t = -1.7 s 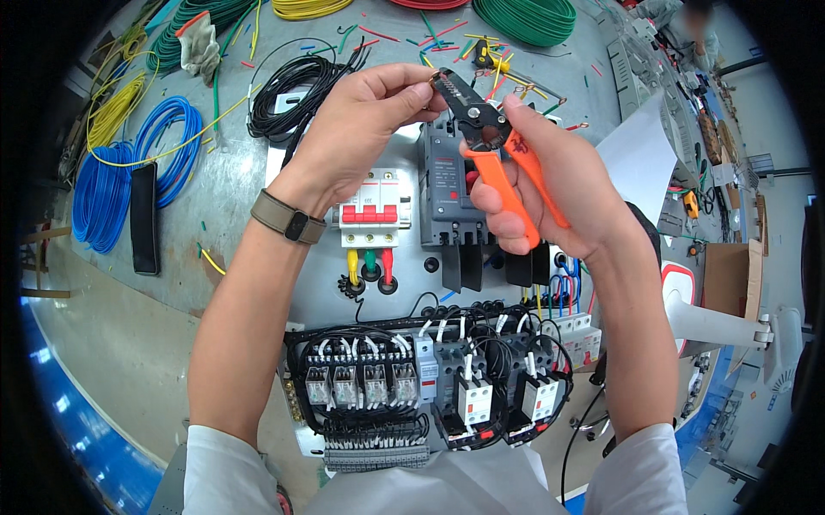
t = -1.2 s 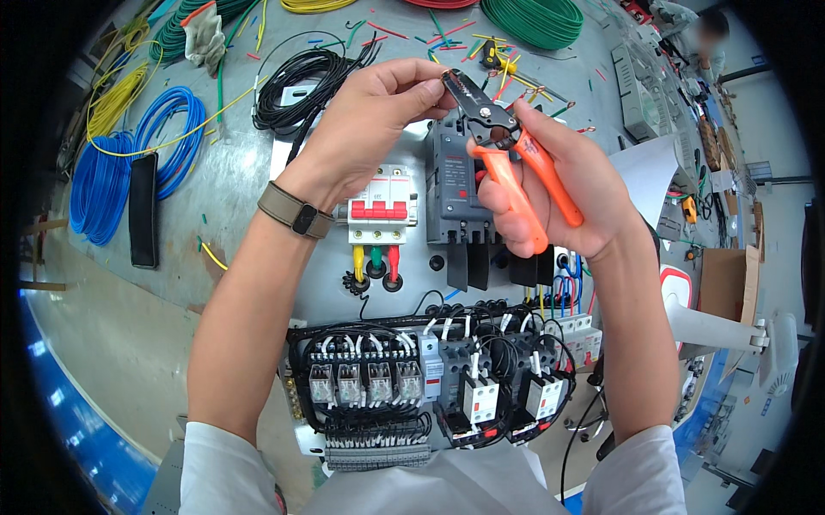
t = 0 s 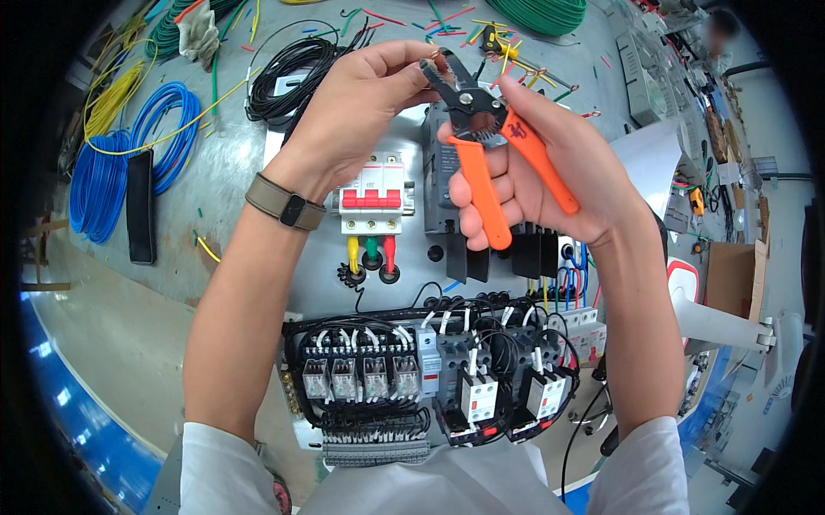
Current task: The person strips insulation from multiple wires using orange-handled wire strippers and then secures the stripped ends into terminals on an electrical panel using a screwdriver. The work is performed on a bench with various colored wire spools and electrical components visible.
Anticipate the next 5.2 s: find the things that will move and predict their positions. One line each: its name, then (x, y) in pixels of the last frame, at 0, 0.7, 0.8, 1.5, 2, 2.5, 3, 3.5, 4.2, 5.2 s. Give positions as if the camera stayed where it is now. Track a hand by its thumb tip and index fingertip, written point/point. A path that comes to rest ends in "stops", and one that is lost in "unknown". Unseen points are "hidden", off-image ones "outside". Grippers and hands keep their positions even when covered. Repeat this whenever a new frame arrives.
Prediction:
orange-handled wire strippers: (485, 129) (480, 127) (484, 133) (617, 288) (607, 293) (613, 292) (615, 291) (617, 289) (617, 291) (674, 264)
short yellow wire with looped end: (431, 61) (425, 58) (429, 52) (437, 88) (435, 89) (444, 94) stops
left hand: (431, 62)/(450, 62) (432, 63)/(447, 56) (433, 64)/(446, 53) (435, 63)/(427, 60) (423, 49)/(426, 60) (457, 67)/(454, 56) (466, 71)/(462, 62) (490, 74)/(480, 68) (537, 84)/(519, 75) (454, 296)/(428, 290)
right hand: (513, 79)/(442, 142) (507, 77)/(432, 131) (517, 84)/(436, 144) (659, 280)/(600, 264) (649, 291)/(593, 267) (651, 296)/(601, 266) (651, 295)/(604, 264) (649, 294)/(605, 261) (652, 298)/(608, 264) (681, 267)/(658, 244)

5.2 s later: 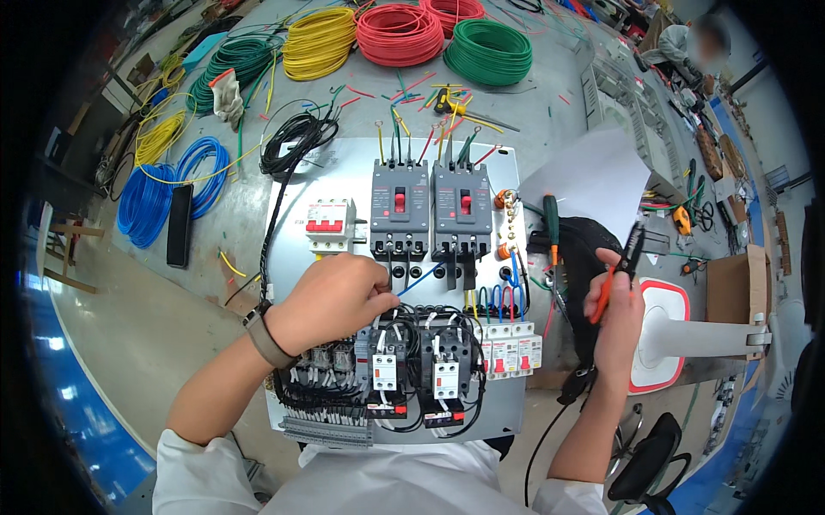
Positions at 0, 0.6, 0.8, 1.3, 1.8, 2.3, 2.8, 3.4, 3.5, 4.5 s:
orange-handled wire strippers: (619, 273) (618, 242) (629, 237) (629, 245) (629, 245) (629, 245) (629, 245) (629, 245) (629, 245) hidden
electrical panel with breakers: (397, 277) (397, 277) (397, 277) (397, 277) (399, 285) (392, 295) (392, 290) (387, 307) (383, 309) (394, 321)
left hand: (393, 303)/(374, 298) (377, 305)/(364, 301) (359, 314)/(358, 309) (319, 343)/(322, 332) (275, 381)/(264, 361) (273, 386)/(284, 374) (278, 391)/(284, 379) (263, 383)/(270, 373) (258, 378)/(265, 370) (277, 297)/(281, 284)
right hand: (620, 272)/(599, 256) (610, 249)/(627, 230) (621, 244)/(637, 230) (629, 241)/(633, 226) (532, 323)/(533, 293) (469, 355)/(463, 338) (465, 380)/(461, 363) (424, 404)/(425, 390) (421, 406)/(422, 392) (552, 283)/(546, 271)

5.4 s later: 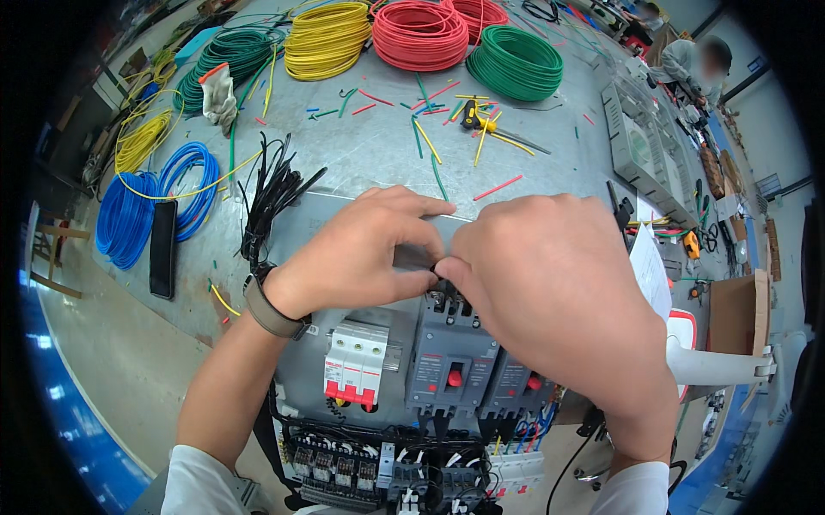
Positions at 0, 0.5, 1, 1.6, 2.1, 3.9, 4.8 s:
electrical panel with breakers: (432, 380) (434, 382) (438, 381) (433, 373) (428, 381) (421, 377) (405, 369)
yellow and black T-handle driver: (486, 124) (486, 124) (486, 124) (486, 124) (481, 119) (502, 313) (478, 333)
short yellow wire with looped end: (447, 234) (455, 237) (449, 256) (444, 272) (444, 275) (438, 258) (449, 255)
left hand: (429, 276)/(434, 258) (439, 273)/(445, 237) (446, 250)/(448, 216) (445, 250)/(448, 218) (410, 247)/(441, 226) (410, 314)/(442, 294) (451, 331)/(452, 314)
right hand: (466, 279)/(495, 277) (476, 197)/(498, 194) (456, 253)/(476, 245) (519, 153)/(514, 160) (500, 128)/(492, 118) (453, 372)/(483, 340) (471, 272)/(448, 264)

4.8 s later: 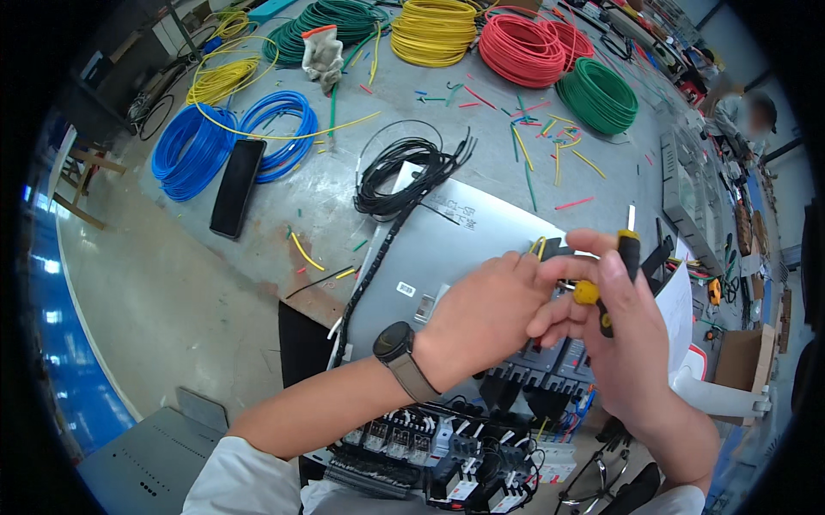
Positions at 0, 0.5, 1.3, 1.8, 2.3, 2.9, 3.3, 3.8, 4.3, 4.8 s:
electrical panel with breakers: (470, 345) (497, 354) (511, 367) (511, 364) (510, 361) (511, 362) (511, 361) (509, 360) (507, 360) (506, 378)
yellow and black T-handle driver: (611, 286) (571, 289) (565, 263) (561, 256) (572, 257) (578, 260) (565, 278) (571, 240) (570, 237) (518, 305)
left hand: (535, 309)/(537, 295) (515, 304)/(524, 283) (524, 279)/(536, 266) (519, 296)/(534, 264) (527, 299)/(535, 265) (534, 305)/(535, 271) (536, 307)/(535, 269) (530, 305)/(535, 265) (532, 305)/(528, 274) (515, 316)/(516, 284)
right hand: (608, 245)/(564, 245) (588, 318)/(573, 288) (549, 286)/(556, 270) (555, 284)/(554, 265) (555, 282)/(557, 268) (551, 282)/(548, 260) (558, 277)/(553, 254) (552, 274)/(545, 243) (552, 275)/(549, 257) (537, 305)/(532, 280)

